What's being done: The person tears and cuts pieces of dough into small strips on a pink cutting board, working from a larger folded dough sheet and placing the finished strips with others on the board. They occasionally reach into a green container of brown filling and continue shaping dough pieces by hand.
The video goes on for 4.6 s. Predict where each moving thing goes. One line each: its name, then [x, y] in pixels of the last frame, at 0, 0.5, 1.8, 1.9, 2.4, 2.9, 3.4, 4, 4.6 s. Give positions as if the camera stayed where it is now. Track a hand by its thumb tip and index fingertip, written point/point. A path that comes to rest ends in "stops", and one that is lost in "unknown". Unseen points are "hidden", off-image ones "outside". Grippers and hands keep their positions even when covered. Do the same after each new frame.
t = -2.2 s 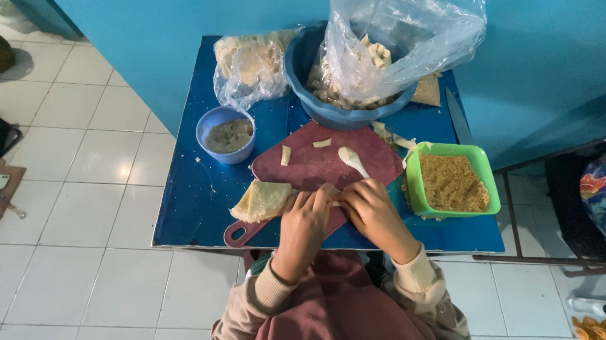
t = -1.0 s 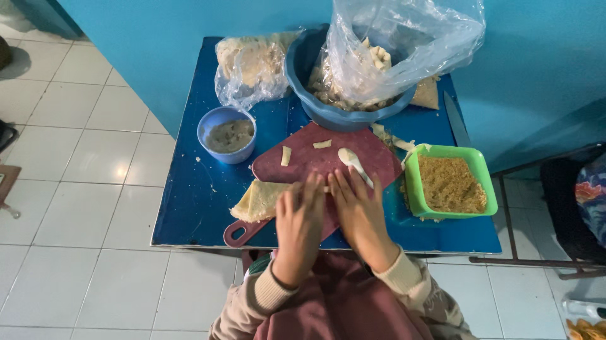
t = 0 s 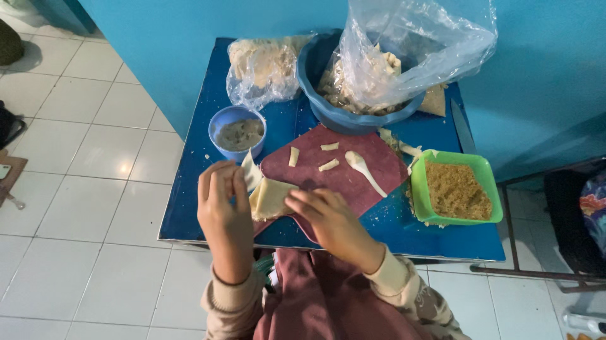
small dough wrapper piece: [251, 173] [342, 195] [348, 203] [344, 204] [344, 204] [344, 204] [344, 204] [334, 202] [342, 206]
left hand: [241, 179]/[240, 174] [341, 210]/[344, 201] [339, 216]/[343, 201] [328, 209]/[330, 194] [325, 203]/[319, 201] [325, 202]/[319, 203] [324, 207]/[319, 201] [335, 215]/[320, 198] [331, 209]/[327, 202]
right hand: [313, 219]/[290, 199] [366, 181]/[368, 163] [385, 187]/[372, 171] [377, 197]/[364, 181] [430, 187]/[427, 176] [440, 191]/[438, 186] [371, 189]/[372, 189] [340, 213]/[336, 204] [355, 208]/[359, 202]

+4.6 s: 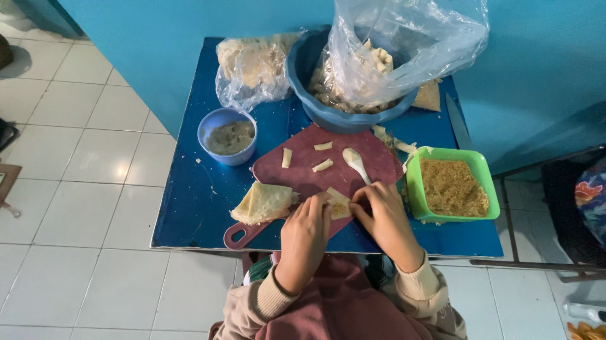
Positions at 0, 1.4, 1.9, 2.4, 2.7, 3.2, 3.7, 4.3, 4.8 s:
small dough wrapper piece: [338, 205] [331, 197] [332, 197] [334, 194] [332, 196] [331, 192] [324, 184] [328, 176] [327, 175]
left hand: [328, 209]/[323, 201] [332, 207]/[324, 204] [328, 201]/[324, 189] [328, 205]/[327, 197] [325, 197]/[326, 188] [320, 205]/[323, 192] [312, 212]/[314, 187] [284, 203]/[281, 192] [272, 200]/[268, 192]
right hand: [352, 206]/[356, 200] [339, 204]/[339, 200] [340, 206]/[339, 198] [343, 204]/[339, 194] [341, 204]/[335, 193] [342, 200]/[334, 184] [344, 198]/[330, 173] [344, 197]/[332, 182] [345, 196]/[330, 176]

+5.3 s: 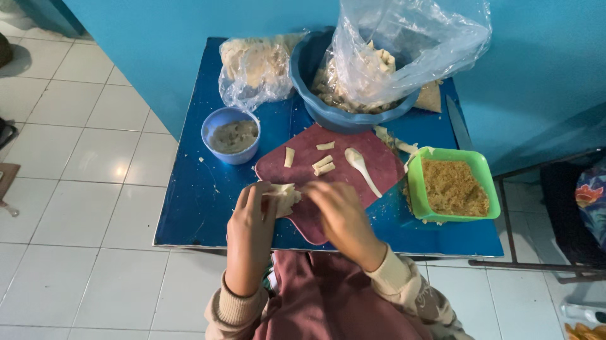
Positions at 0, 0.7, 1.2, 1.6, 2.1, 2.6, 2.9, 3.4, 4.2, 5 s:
white plastic spoon: [360, 165] [360, 165] [360, 165] [357, 164] [357, 168] [349, 193] [355, 185] [349, 190] [364, 168] [364, 168]
small dough wrapper piece: hidden [280, 190] [247, 179] [301, 156] [337, 199] [337, 207] [341, 205] [338, 206] stops
left hand: [272, 199]/[270, 188] [273, 198]/[272, 177] [230, 174]/[216, 144] [299, 182]/[303, 156] [329, 218]/[334, 206] [332, 226]/[338, 213] [334, 226]/[338, 215] [333, 226]/[337, 215] [328, 226]/[335, 214] [318, 215]/[305, 207]
right hand: [323, 209]/[308, 189] [296, 224]/[284, 204] [294, 224]/[280, 204] [360, 178]/[361, 157] [373, 183]/[366, 164] [361, 206]/[339, 196] [365, 202]/[345, 188] [359, 207]/[343, 194] [399, 190]/[404, 186] [439, 186]/[441, 186]

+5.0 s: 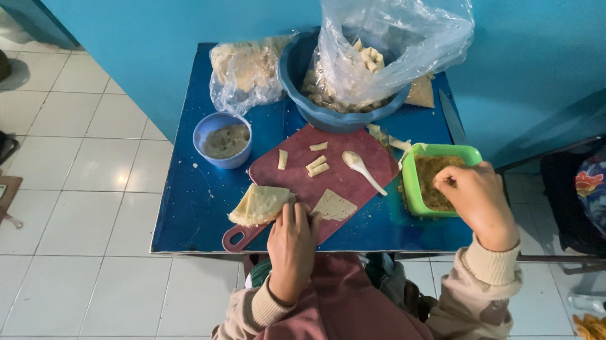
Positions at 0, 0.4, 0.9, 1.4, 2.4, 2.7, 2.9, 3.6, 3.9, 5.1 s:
left hand: [316, 216]/[303, 208] [316, 213]/[306, 213] [315, 217]/[305, 217] [310, 214]/[302, 214] [326, 212]/[326, 210] [332, 212]/[327, 209] [331, 212]/[328, 207] [330, 215]/[327, 210] [323, 220]/[327, 211] [326, 214]/[330, 195]
right hand: [437, 181]/[438, 182] [384, 186]/[386, 187] [331, 215]/[329, 203] [334, 212]/[332, 203] [348, 207]/[352, 198] [342, 208]/[349, 201] [338, 207]/[343, 197] [341, 215]/[338, 204] [342, 221]/[339, 210] [337, 215]/[336, 204]

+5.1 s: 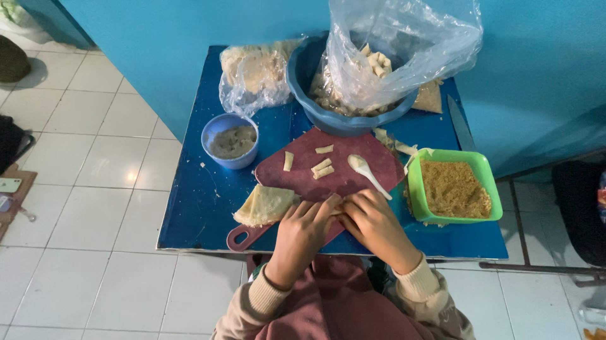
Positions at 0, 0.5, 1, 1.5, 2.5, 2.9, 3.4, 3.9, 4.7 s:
white plastic spoon: [365, 170] [365, 170] [365, 170] [365, 170] [363, 168] [360, 172] [347, 195] [367, 166] [357, 173]
small dough wrapper piece: [338, 206] [336, 205] [334, 198] [332, 180] [331, 160] stops
small dough wrapper piece: hidden hidden hidden hidden [340, 197] [339, 204] [332, 206] [340, 207] [338, 210]
left hand: [330, 217]/[335, 198] [328, 214]/[332, 204] [325, 214]/[329, 186] [287, 207]/[279, 194] [344, 204]/[345, 199] [340, 224]/[344, 214] [342, 226]/[345, 218] [348, 225]/[349, 213] [322, 214]/[312, 212]
right hand: [342, 219]/[341, 207] [341, 209]/[342, 200] [352, 226]/[342, 196] [341, 189]/[335, 179] [372, 182]/[375, 160] [373, 190]/[363, 172] [361, 210]/[342, 195] [379, 186]/[370, 178] [432, 187]/[440, 192]

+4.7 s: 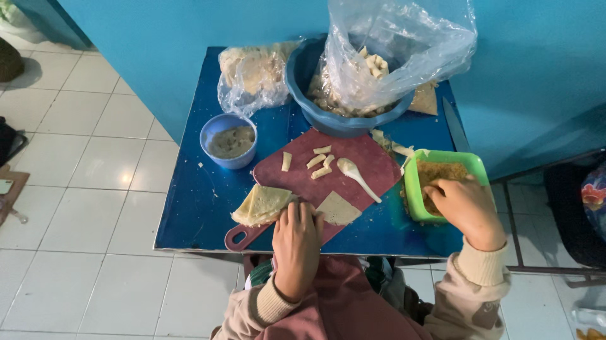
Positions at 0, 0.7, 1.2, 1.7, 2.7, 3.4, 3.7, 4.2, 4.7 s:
left hand: [320, 215]/[309, 212] [323, 211]/[316, 209] [326, 220]/[308, 217] [316, 220]/[308, 217] [335, 219]/[331, 215] [336, 220]/[330, 211] [337, 219]/[330, 212] [335, 220]/[328, 213] [331, 221]/[328, 214]
right hand: [428, 188]/[435, 193] [445, 184]/[441, 183] [340, 210]/[341, 209] [336, 217]/[336, 207] [352, 209]/[354, 200] [348, 210]/[346, 197] [343, 218]/[341, 209] [344, 219]/[340, 209] [344, 227]/[339, 212]

